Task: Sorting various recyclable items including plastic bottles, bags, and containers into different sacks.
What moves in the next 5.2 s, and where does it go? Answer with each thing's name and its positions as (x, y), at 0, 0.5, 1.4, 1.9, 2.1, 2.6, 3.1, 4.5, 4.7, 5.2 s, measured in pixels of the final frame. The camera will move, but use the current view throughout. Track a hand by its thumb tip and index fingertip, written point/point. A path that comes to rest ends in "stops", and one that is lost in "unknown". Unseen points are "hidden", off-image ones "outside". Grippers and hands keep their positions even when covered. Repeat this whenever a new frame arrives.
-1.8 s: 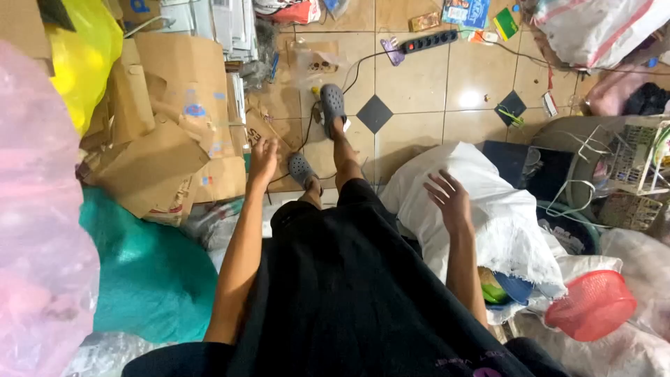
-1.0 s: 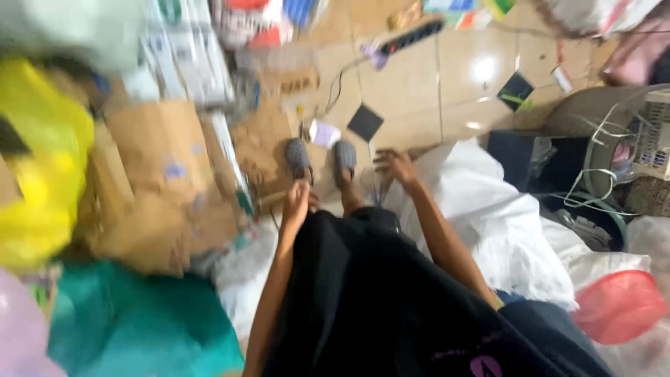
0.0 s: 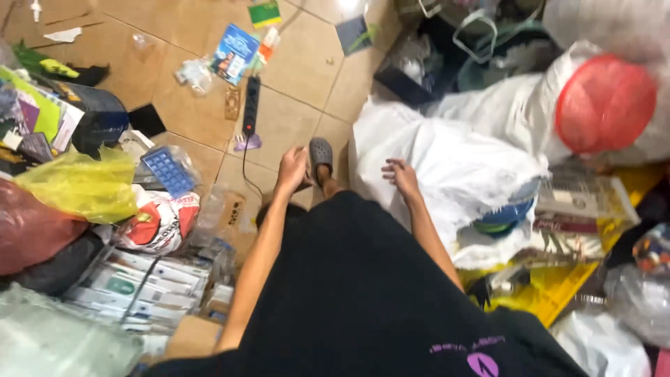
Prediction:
white plastic crate filled with a pink bag, scissors and hose: outside outside outside outside outside outside outside outside outside (533, 35)
left hand: (305, 148)/(308, 149) (323, 70)/(324, 44) outside outside outside outside outside outside outside outside
right hand: (395, 164)/(387, 160) (403, 138)/(397, 132) (462, 44)/(455, 40) (490, 8)/(485, 4) (488, 4)/(484, 1) outside outside outside outside (545, 87)/(555, 93)

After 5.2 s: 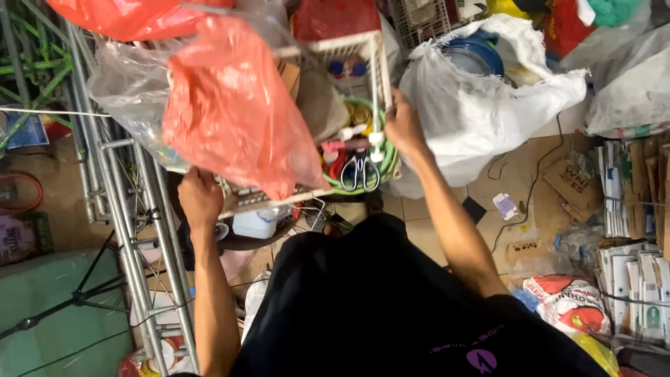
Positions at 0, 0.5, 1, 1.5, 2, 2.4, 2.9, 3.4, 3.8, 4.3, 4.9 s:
white plastic crate filled with a pink bag, scissors and hose: (291, 124) (324, 69) outside outside outside outside outside stops
left hand: (206, 172)/(206, 175) (250, 101)/(249, 108) (304, 36)/(300, 40) (311, 16)/(308, 23) (320, 1)/(311, 0) (317, 1)/(305, 2) (381, 34)/(338, 34) (390, 38)/(339, 23) (379, 46)/(349, 42) (383, 96)/(362, 72) (347, 112)/(362, 104)
right hand: (390, 106)/(386, 87) (427, 48)/(429, 30) outside outside outside outside (419, 10)/outside (397, 43)/outside (391, 46)/(401, 23) (364, 77)/(346, 61) (384, 104)/(358, 76)

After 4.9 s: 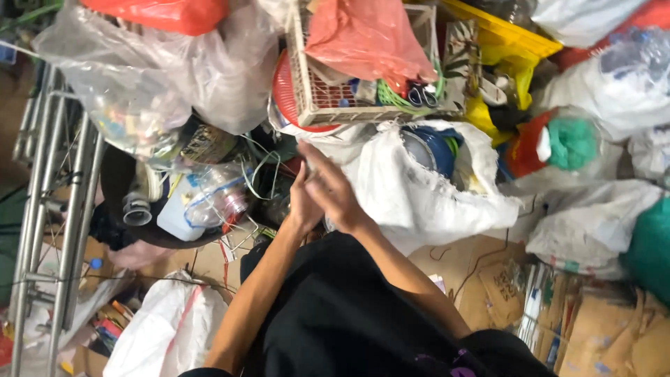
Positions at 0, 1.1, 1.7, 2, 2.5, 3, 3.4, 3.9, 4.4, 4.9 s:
clear plastic bag of small colourful items: (117, 89) (117, 89) (117, 89) (117, 89) (117, 89) (117, 89) (117, 89) (117, 89) (117, 89) (91, 110)
left hand: (303, 168)/(325, 164) (302, 164)/(329, 160) (304, 193)/(337, 175) (361, 241)/(336, 179) (314, 196)/(281, 169) (258, 201)/(306, 183) (238, 222)/(284, 196) (240, 218)/(270, 197) (195, 214)/(224, 206) (149, 110)/(122, 70)
right hand: (313, 184)/(304, 147) (317, 208)/(311, 167) (342, 191)/(353, 164) (354, 185)/(323, 170) (377, 190)/(327, 155) (283, 227)/(268, 196) (298, 188)/(299, 150) (314, 207)/(309, 182) (302, 223)/(305, 209) (228, 225)/(234, 208)

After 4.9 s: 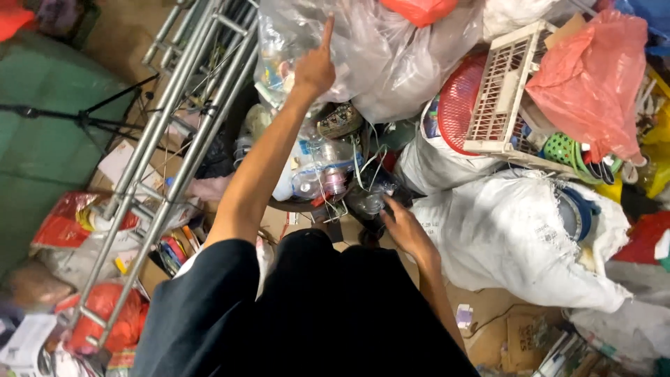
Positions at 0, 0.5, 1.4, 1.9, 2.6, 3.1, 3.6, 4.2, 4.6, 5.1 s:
clear plastic bag of small colourful items: (304, 54) (301, 43) (318, 62) (320, 64) (305, 54) (308, 74) stops
left hand: (328, 65)/(326, 17) (297, 103)/(292, 107) (321, 115)/(320, 102) (313, 133)/(294, 108) (337, 87)/(312, 67) (361, 134)/(369, 123) (413, 248)/(434, 222) (441, 248)/(449, 237) (475, 274)/(481, 279) (496, 300)/(503, 297)
right hand: (382, 212)/(384, 195) (379, 200)/(383, 188) (351, 98)/(345, 84) (378, 46)/(388, 34) (406, 183)/(402, 176) (400, 192)/(400, 182) (427, 207)/(401, 184) (465, 273)/(455, 244) (509, 318)/(502, 287) (482, 298)/(492, 278)

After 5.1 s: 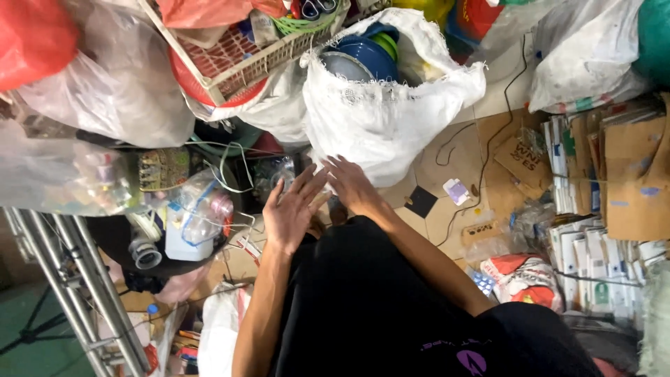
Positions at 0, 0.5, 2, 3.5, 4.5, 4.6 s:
left hand: (280, 177)/(314, 164) (263, 191)/(286, 188) (425, 40)/(437, 34) outside outside outside
right hand: (328, 177)/(323, 153) (352, 216)/(352, 207) (489, 29)/(476, 26) outside outside outside

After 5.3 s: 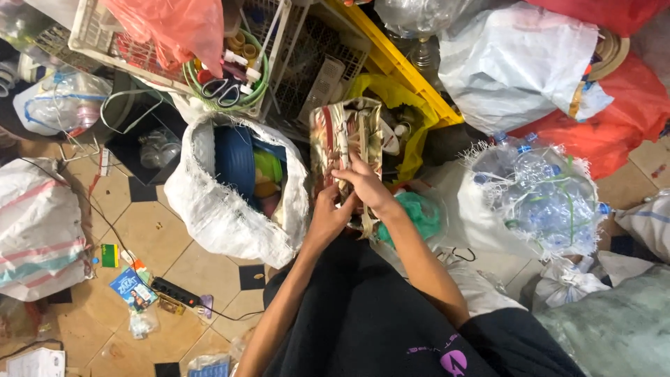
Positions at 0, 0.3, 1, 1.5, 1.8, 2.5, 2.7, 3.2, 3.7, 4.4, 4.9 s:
leaf-patterned handbag: (348, 159) (341, 193) (328, 203) (332, 180) (344, 183) (312, 176) (308, 193) (309, 184) (297, 163) (298, 155) (268, 135)
left hand: (357, 193)/(354, 196) (339, 206)/(341, 224) (292, 236)/(298, 257) (360, 239)/(361, 226) (374, 255)/(349, 222) (321, 223)/(296, 198) (321, 225)/(316, 216) (298, 215)/(299, 212) (278, 204)/(279, 195) (244, 200)/(253, 196) (194, 182)/(206, 181)
right hand: (338, 171)/(332, 160) (376, 175)/(368, 173) (386, 189)/(396, 201) (366, 206)/(342, 199) (341, 213)/(335, 212) (331, 297)/(326, 275) (317, 320)/(308, 295) (305, 342)/(309, 310) (382, 287)/(388, 249) (303, 294)/(349, 237) (268, 260)/(273, 231)

